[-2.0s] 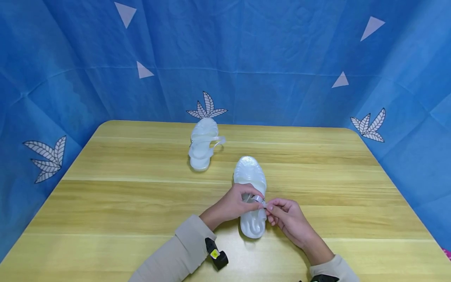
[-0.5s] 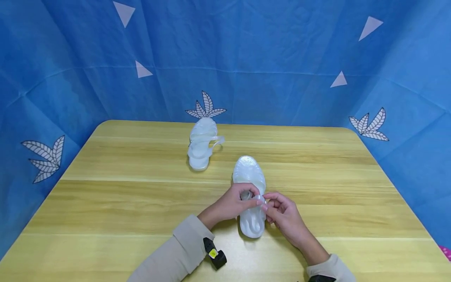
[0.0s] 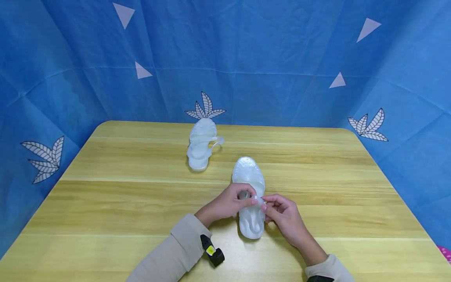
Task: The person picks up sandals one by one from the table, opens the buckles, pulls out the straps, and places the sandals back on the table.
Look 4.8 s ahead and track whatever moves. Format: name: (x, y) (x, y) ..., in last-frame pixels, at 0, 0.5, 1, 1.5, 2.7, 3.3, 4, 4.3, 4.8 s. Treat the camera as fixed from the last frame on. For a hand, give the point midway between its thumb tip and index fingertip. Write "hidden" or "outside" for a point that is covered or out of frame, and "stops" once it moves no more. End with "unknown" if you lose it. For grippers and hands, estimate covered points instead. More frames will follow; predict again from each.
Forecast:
translucent white jelly sandal: (250, 197) (250, 197) (250, 198) (250, 198) (247, 193) (242, 177) (239, 158) (236, 154) (236, 150)
left hand: (258, 200) (256, 197) (258, 200) (253, 190) (245, 198) (240, 182) (236, 163) (235, 158) (234, 154)
right hand: (262, 204) (263, 203) (262, 204) (261, 207) (257, 204) (251, 186) (246, 165) (245, 159) (245, 154)

